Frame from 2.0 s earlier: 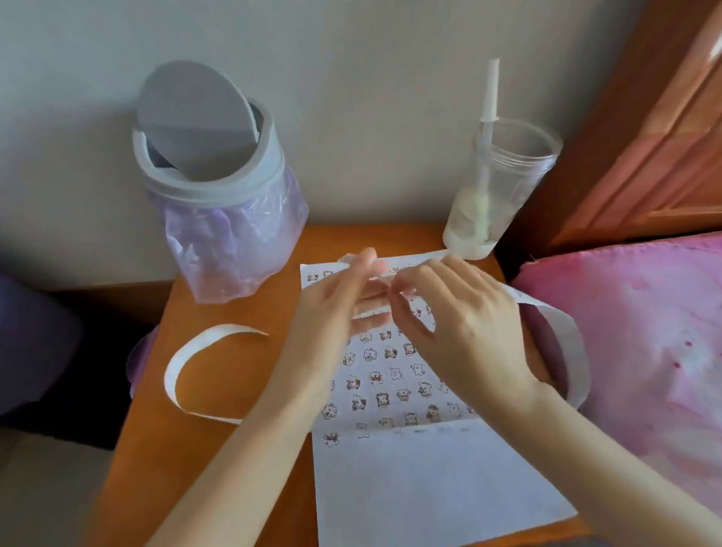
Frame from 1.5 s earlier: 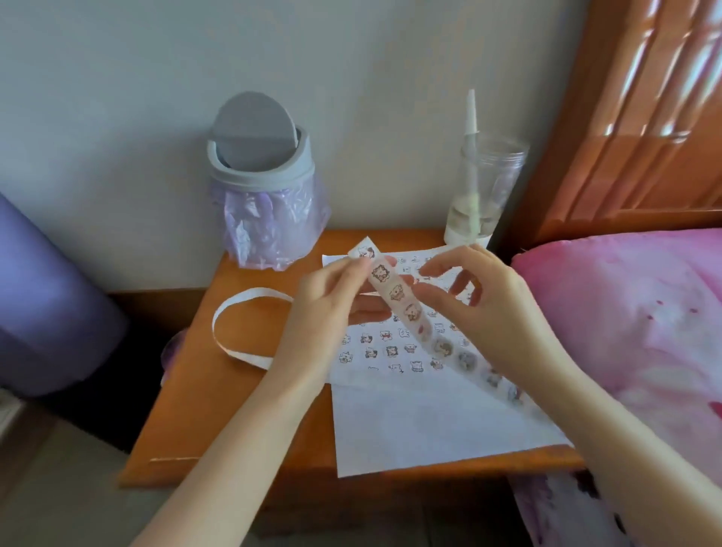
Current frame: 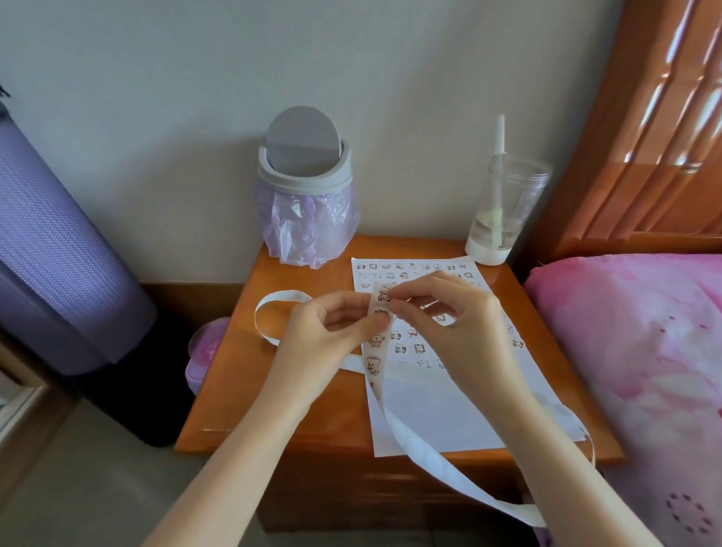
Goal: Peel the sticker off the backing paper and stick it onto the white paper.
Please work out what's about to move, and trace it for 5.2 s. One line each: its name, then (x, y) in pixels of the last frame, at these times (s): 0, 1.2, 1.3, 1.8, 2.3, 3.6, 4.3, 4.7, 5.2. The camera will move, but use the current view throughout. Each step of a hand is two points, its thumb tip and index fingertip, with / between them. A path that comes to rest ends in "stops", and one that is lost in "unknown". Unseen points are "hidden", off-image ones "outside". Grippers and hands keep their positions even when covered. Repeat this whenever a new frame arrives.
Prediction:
long sticker backing strip: (389, 415) (380, 418) (381, 418) (380, 414) (378, 424) (394, 433) (363, 420) (360, 427) (364, 429)
small cartoon sticker: (384, 293) (385, 297) (387, 297) (393, 295) (394, 296) (391, 297) (396, 305) stops
left hand: (392, 310)/(390, 297) (390, 315)/(394, 302) (391, 313)/(396, 302) (390, 313)/(394, 294) (397, 314)/(394, 294) (394, 309)/(397, 291) (392, 302)/(402, 302) (397, 308)/(405, 299) (397, 304)/(401, 296)
right hand: (391, 303)/(387, 292) (391, 304)/(391, 301) (391, 302)/(396, 301) (396, 303)/(390, 315) (403, 296)/(405, 292) (399, 298)/(395, 288) (403, 299)/(391, 291) (400, 305)/(398, 299) (402, 303)/(401, 300)

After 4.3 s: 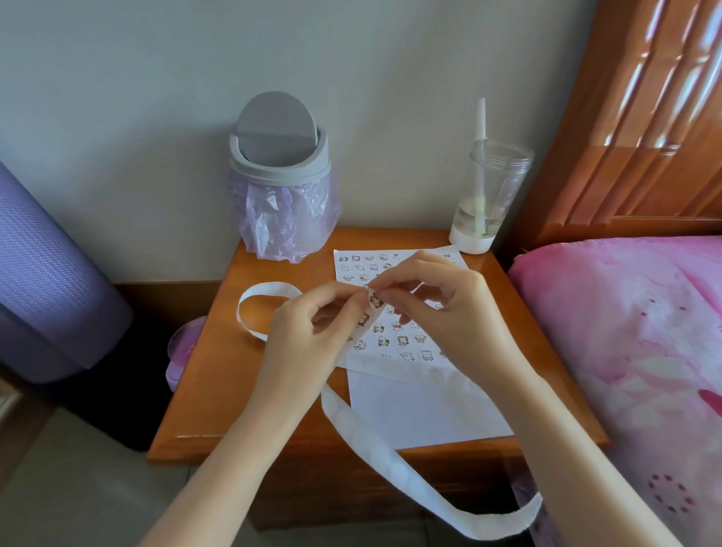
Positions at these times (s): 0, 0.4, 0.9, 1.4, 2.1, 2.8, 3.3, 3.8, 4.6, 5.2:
long sticker backing strip: (344, 420) (341, 427) (345, 429) (344, 429) (345, 431) (345, 439) (343, 440) (343, 442) (343, 463) (343, 462)
small cartoon sticker: (376, 299) (376, 302) (376, 300) (380, 306) (381, 307) (397, 313) (393, 306) (402, 307) (518, 345) (518, 345)
left hand: (372, 295)/(381, 295) (377, 302)/(385, 292) (376, 298)/(380, 289) (376, 297)/(386, 298) (377, 296)/(385, 294) (387, 308)/(392, 302) (388, 305)/(388, 300) (392, 310)/(392, 301) (413, 358)/(419, 356) (410, 362)/(417, 358)
right hand: (384, 292)/(370, 284) (381, 298)/(378, 292) (383, 296)/(381, 293) (385, 296)/(376, 292) (383, 295)/(381, 294) (394, 299)/(386, 298) (400, 289)/(398, 284) (406, 295)/(400, 300) (513, 333)/(515, 348) (509, 332)/(515, 344)

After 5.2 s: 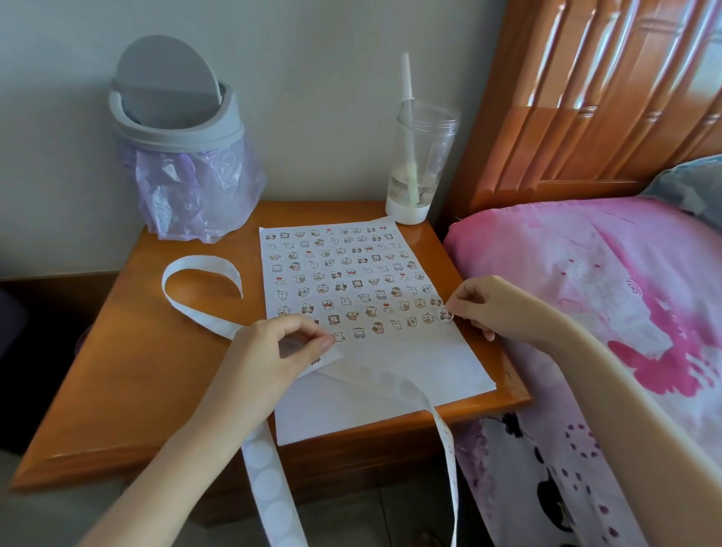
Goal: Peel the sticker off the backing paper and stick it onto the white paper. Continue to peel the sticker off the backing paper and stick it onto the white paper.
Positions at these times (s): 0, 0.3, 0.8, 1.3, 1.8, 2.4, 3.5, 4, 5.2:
long sticker backing strip: (261, 457) (264, 458) (267, 459) (267, 458) (267, 458) (254, 448) (179, 465) (148, 452) (242, 416)
left hand: (335, 341)/(341, 336) (333, 340)/(338, 337) (333, 341)/(339, 339) (334, 342)/(338, 339) (333, 342)/(338, 338) (278, 304)/(285, 301) (214, 310)/(223, 300) (213, 309)/(226, 290) (260, 327)/(266, 317)
right hand: (441, 301)/(445, 313) (441, 301)/(442, 309) (440, 304)/(442, 308) (439, 306)/(448, 300) (438, 307)/(448, 302) (389, 338)/(393, 323) (327, 368)/(330, 371) (210, 345)/(213, 340) (271, 321)/(269, 309)

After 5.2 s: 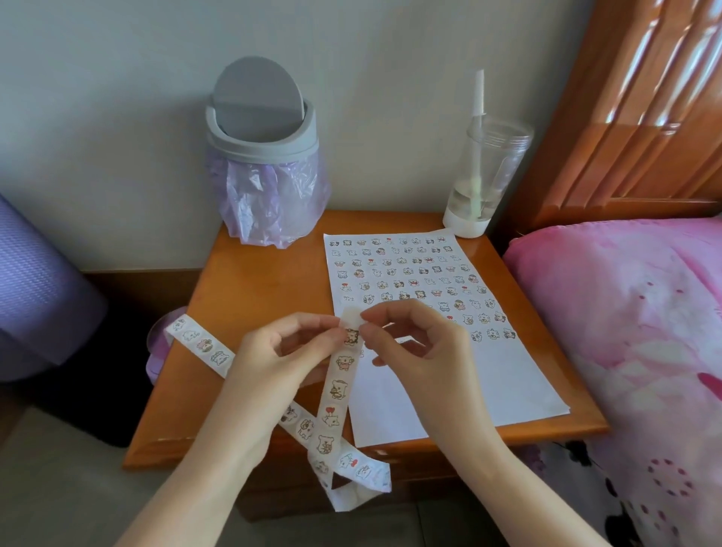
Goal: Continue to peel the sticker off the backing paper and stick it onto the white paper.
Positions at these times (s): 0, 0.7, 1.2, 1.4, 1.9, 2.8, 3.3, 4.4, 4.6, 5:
long sticker backing strip: (331, 418) (343, 423) (345, 424) (343, 428) (319, 434) (323, 444) (322, 446) (314, 443) (317, 434) (324, 430)
small square cartoon sticker: (352, 336) (347, 341) (341, 344) (340, 348) (361, 360) (359, 371) (358, 371) hidden hidden hidden
small round cartoon sticker: (344, 362) (349, 367) (348, 368) (345, 374) (323, 379) (333, 388) (334, 389) (327, 360) (333, 351) (339, 346)
small round cartoon sticker: (338, 389) (349, 394) (353, 394) (347, 401) (323, 406) (329, 416) (330, 416) (325, 388) (329, 378) (336, 373)
left hand: (346, 334)/(349, 325) (337, 319)/(354, 328) (331, 323)/(342, 332) (330, 325)/(341, 335) (312, 325)/(328, 342) (323, 331)/(332, 349) (323, 332)/(332, 351) (316, 305)/(328, 317) (314, 298)/(338, 321) (335, 321)/(349, 340)
right hand: (357, 329)/(359, 318) (352, 341)/(348, 328) (345, 342)/(342, 335) (337, 344)/(344, 343) (363, 344)/(361, 350) (362, 357)/(360, 360) (361, 359)/(360, 360) (329, 359)/(336, 340) (341, 351)/(337, 340) (343, 346)/(339, 333)

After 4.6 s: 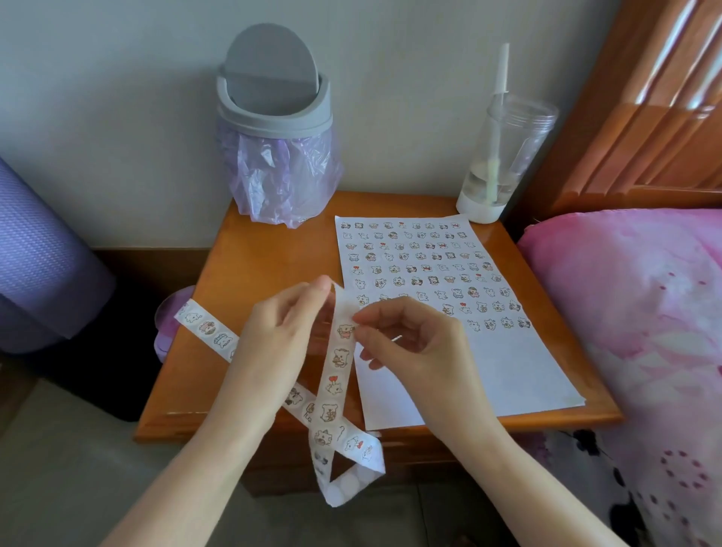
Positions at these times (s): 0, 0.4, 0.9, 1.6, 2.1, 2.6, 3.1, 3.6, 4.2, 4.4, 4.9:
long sticker backing strip: (328, 413) (335, 409) (350, 410) (339, 419) (339, 419) (339, 419) (338, 418) (337, 418) (323, 419) (323, 411) (353, 407)
small round cartoon sticker: (345, 330) (352, 326) (355, 328) (401, 342) (400, 349) (399, 351) (399, 351) (398, 351) hidden hidden hidden
small round cartoon sticker: (341, 358) (349, 353) (355, 354) (349, 363) (349, 364) (349, 364) (348, 363) (348, 363) (345, 335) (344, 329) (358, 325)
left hand: (327, 276)/(351, 301) (348, 300)/(362, 320) (350, 303)/(364, 320) (348, 315)/(360, 330) (345, 316)/(358, 331) (346, 315)/(359, 332) (344, 315)/(357, 332) (346, 312)/(357, 333) (341, 281)/(353, 298) (339, 276)/(351, 291) (356, 297)/(371, 316)
right hand: (354, 331)/(350, 320) (355, 326)/(352, 313) (356, 321)/(363, 318) (403, 332)/(400, 333) (402, 338)/(400, 339) (401, 339)/(397, 340) (395, 339)/(404, 329) (391, 341)/(404, 333) (356, 326)/(363, 306) (345, 335)/(352, 313) (364, 325)/(359, 310)

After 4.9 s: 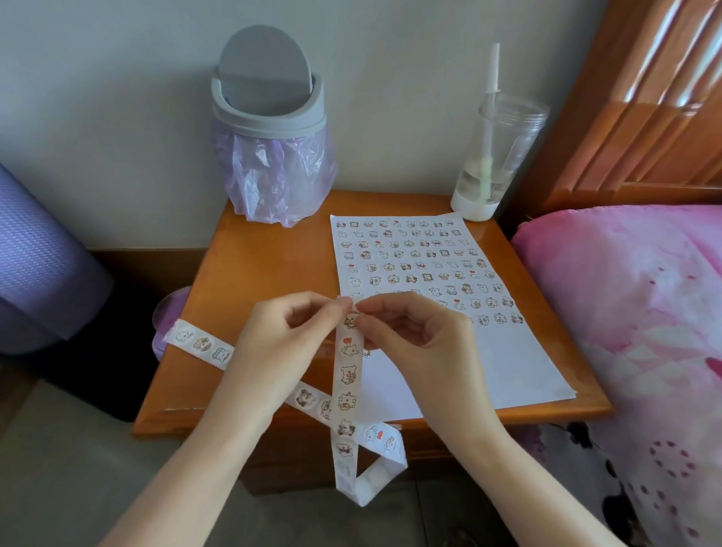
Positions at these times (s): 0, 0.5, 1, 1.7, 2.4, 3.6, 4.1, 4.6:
long sticker backing strip: (346, 401) (349, 403) (349, 404) (345, 417) (344, 417) (344, 417) (340, 416) (352, 409)
small round cartoon sticker: (351, 321) (355, 323) (354, 327) (421, 342) (420, 345) (419, 346) hidden hidden
left hand: (349, 294)/(364, 312) (355, 297)/(368, 313) (351, 305)/(362, 319) (358, 316)/(366, 328) (356, 317)/(362, 329) (354, 314)/(362, 327) (344, 285)/(358, 299) (356, 297)/(368, 310)
right hand: (357, 321)/(352, 306) (359, 318)/(362, 312) (354, 328)/(359, 322) (420, 331)/(419, 330) (419, 335)/(417, 334) (421, 328)/(424, 328) (355, 331)/(359, 315) (367, 326)/(363, 312)

